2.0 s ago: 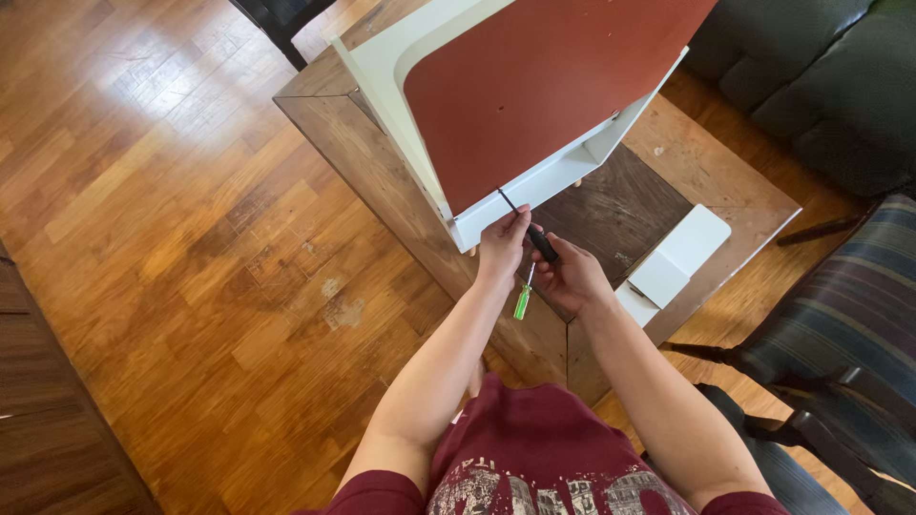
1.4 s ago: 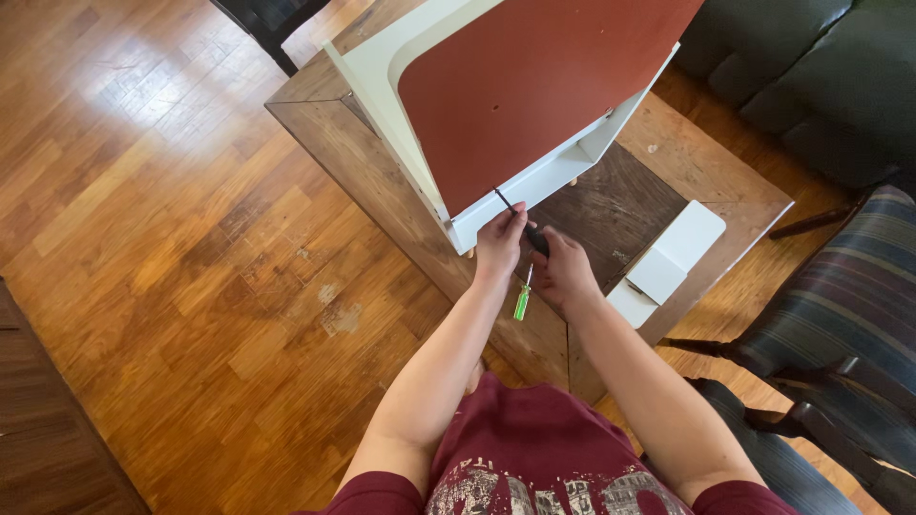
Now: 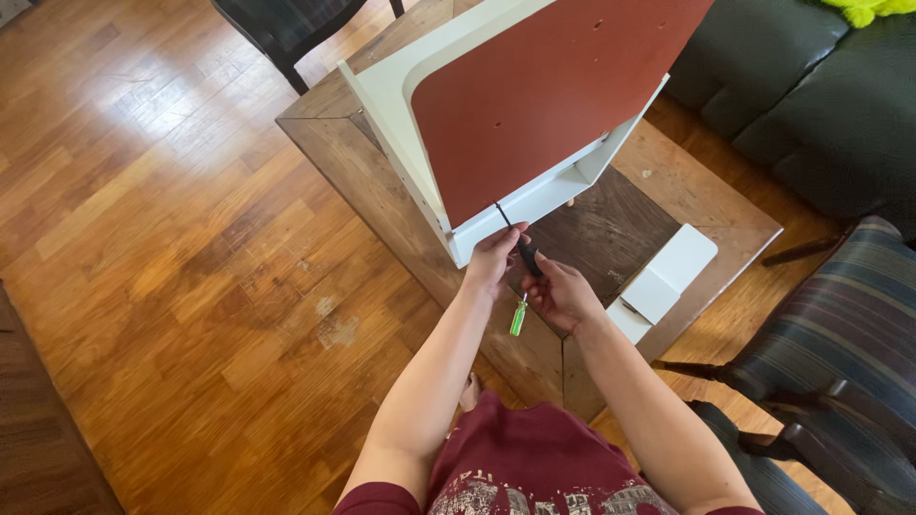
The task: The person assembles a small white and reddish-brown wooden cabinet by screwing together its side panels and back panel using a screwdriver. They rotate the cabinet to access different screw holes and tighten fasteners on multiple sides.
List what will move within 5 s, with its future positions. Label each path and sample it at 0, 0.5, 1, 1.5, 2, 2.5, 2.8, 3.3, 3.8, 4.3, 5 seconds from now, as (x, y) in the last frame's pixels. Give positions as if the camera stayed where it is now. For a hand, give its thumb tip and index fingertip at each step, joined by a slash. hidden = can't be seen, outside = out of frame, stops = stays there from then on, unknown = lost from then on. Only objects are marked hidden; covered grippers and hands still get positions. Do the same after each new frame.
black-handled screwdriver: (522, 243) (520, 239) (522, 242) (524, 240) (527, 239) (538, 249) (622, 310) (625, 374) (609, 379) (586, 348) (627, 261)
small metal screw: (497, 202) (497, 202) (497, 202) (497, 202) (494, 205) (549, 247) (580, 271) (600, 333) hidden hidden hidden
left hand: (517, 232)/(524, 227) (516, 231)/(524, 226) (519, 231)/(525, 225) (520, 232)/(527, 223) (497, 205)/(502, 207) (524, 224)/(538, 221) (577, 283)/(571, 290) (591, 332)/(587, 334) (570, 328)/(572, 321) (553, 355)/(557, 348) (595, 268)/(601, 266)
right hand: (539, 252)/(526, 262) (541, 248)/(532, 258) (540, 251)/(528, 259) (539, 247)/(532, 248) (534, 258)/(545, 245) (548, 275)/(546, 270) (607, 310)/(607, 317) (616, 378)/(612, 375) (602, 383)/(596, 379) (580, 350)/(575, 343) (634, 272)/(624, 264)

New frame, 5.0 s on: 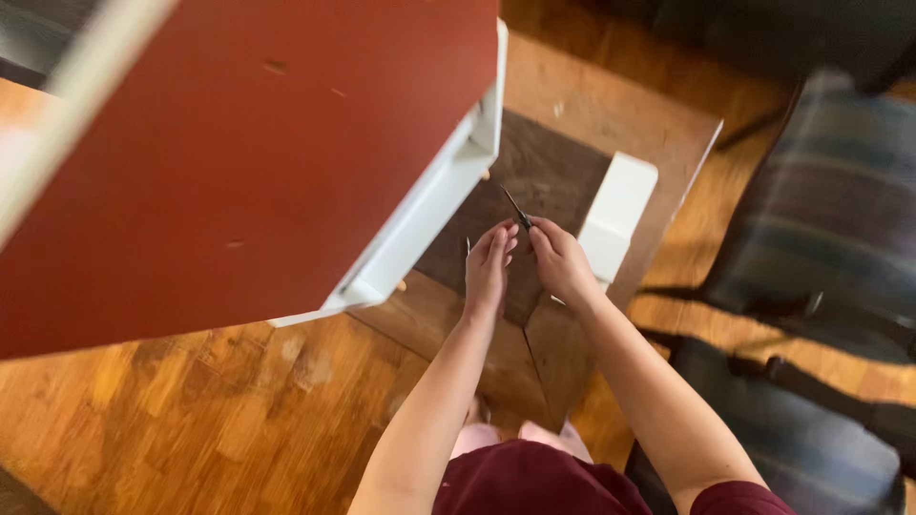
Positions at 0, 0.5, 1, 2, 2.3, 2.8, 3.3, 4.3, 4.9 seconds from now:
black-handled screwdriver: (524, 219) (479, 151) (479, 140) (485, 148) (485, 138) stops
left hand: (499, 234)/(510, 225) (475, 141)/(486, 141) (473, 130)/(480, 132) (469, 129)/(482, 127) (474, 129)/(483, 126) (480, 132)/(488, 124) (480, 130)/(489, 127) (469, 118)/(477, 123) (476, 128)/(481, 127)
right hand: (534, 229)/(524, 222) (484, 142)/(479, 165) (486, 130)/(480, 152) (509, 138)/(493, 177) (497, 156)/(507, 149) (506, 138)/(495, 156) (506, 139)/(489, 163) (490, 151)/(503, 132) (491, 151)/(494, 147)

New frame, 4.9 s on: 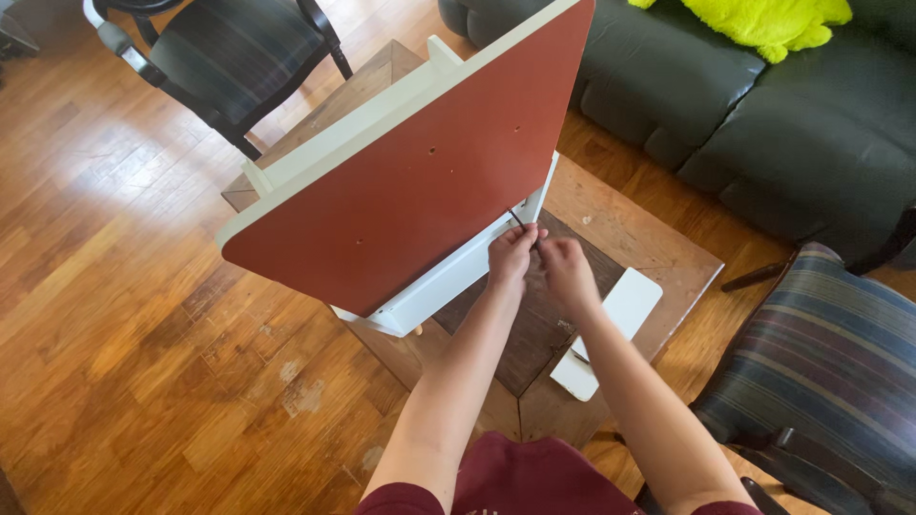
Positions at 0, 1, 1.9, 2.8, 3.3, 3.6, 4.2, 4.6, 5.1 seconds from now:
left hand: (534, 228)/(538, 229) (534, 233)/(541, 227) (534, 231)/(536, 229) (539, 238)/(548, 232) (536, 234)/(541, 225) (543, 231)/(544, 227) (510, 212)/(514, 216) (515, 215)/(522, 218) (514, 215)/(522, 217)
right hand: (545, 249)/(547, 248) (549, 246)/(545, 252) (552, 253)/(558, 251) (554, 249)/(554, 251) (554, 249)/(541, 253) (552, 246)/(564, 231) (547, 258)/(555, 247) (556, 259)/(565, 244) (547, 263)/(557, 252)

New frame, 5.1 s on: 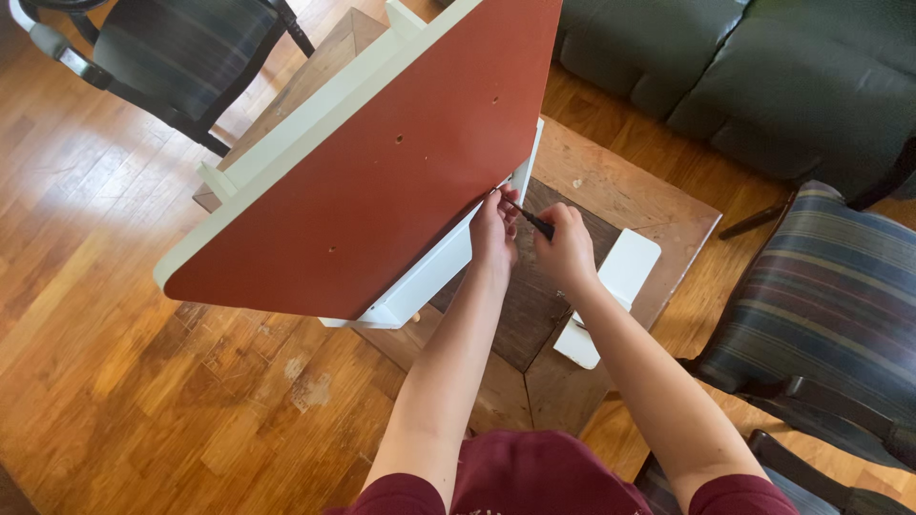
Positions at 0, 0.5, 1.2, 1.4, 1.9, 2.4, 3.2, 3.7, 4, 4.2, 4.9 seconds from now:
black-handled screwdriver: (532, 219) (533, 224) (575, 369) (565, 381) (555, 375) (534, 372) (377, 353) (369, 363) (334, 379) (318, 385) (284, 374)
small metal screw: (501, 192) (503, 195) (545, 329) (542, 339) (542, 337) hidden hidden hidden hidden hidden hidden
left hand: (498, 190)/(506, 191) (503, 197)/(516, 192) (541, 329)/(536, 332) (537, 339)/(532, 339) (537, 343)/(536, 335) (501, 353)/(501, 346) (279, 328)/(278, 300) (312, 333)/(315, 307) (315, 346)/(324, 322) (292, 350)/(302, 331) (296, 344)/(314, 349)
right hand: (537, 235)/(546, 222) (534, 243)/(549, 227) (573, 375)/(567, 374) (562, 386)/(557, 384) (553, 381)/(549, 380) (526, 380)/(524, 376) (332, 337)/(379, 277) (362, 367)/(355, 354) (331, 391)/(328, 371) (314, 394)/(313, 374) (273, 377)/(268, 364)

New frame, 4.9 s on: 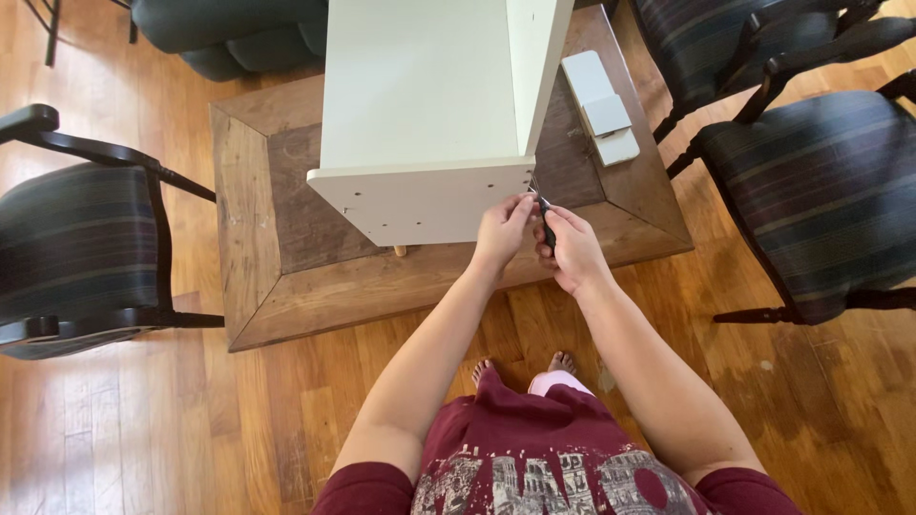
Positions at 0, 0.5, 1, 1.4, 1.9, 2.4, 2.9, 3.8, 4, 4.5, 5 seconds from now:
black-handled screwdriver: (545, 216) (542, 211) (534, 199) (528, 211) (538, 214) (534, 201) (537, 209) (537, 195) (533, 211) stops
left hand: (527, 197)/(537, 194) (529, 184)/(542, 183) (527, 180)/(538, 177) (526, 177)/(533, 177) (543, 112)/(513, 131) (535, 118)/(512, 137) stops
right hand: (548, 213)/(534, 212) (548, 202)/(539, 203) (541, 206)/(533, 219) (540, 221)/(511, 226) (528, 222)/(543, 223) (539, 203)/(539, 216) (543, 199)/(527, 208) (541, 198)/(539, 208) (541, 200)/(528, 204) (534, 196)/(518, 200) (535, 193)/(517, 196)

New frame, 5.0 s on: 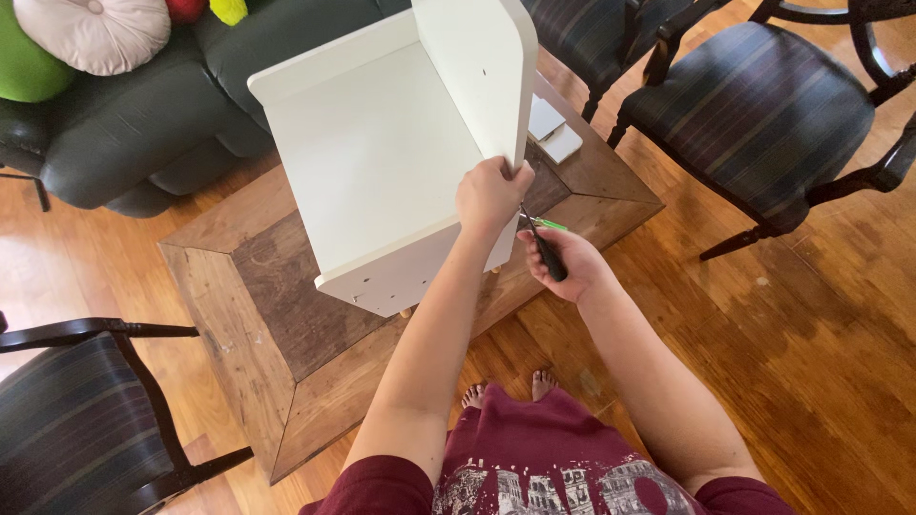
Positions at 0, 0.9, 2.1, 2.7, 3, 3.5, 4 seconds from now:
left hand: (527, 169)/(512, 187) (526, 167)/(512, 186) (529, 168)/(513, 191) (522, 174)/(509, 186) (530, 220)/(530, 225) (523, 224)/(524, 223) (527, 220)/(537, 214)
right hand: (540, 231)/(524, 239) (540, 233)/(546, 231) (529, 231)/(523, 235) (536, 234)/(538, 216) (553, 224)/(551, 227) (549, 256)/(536, 262) (554, 261)/(535, 273)

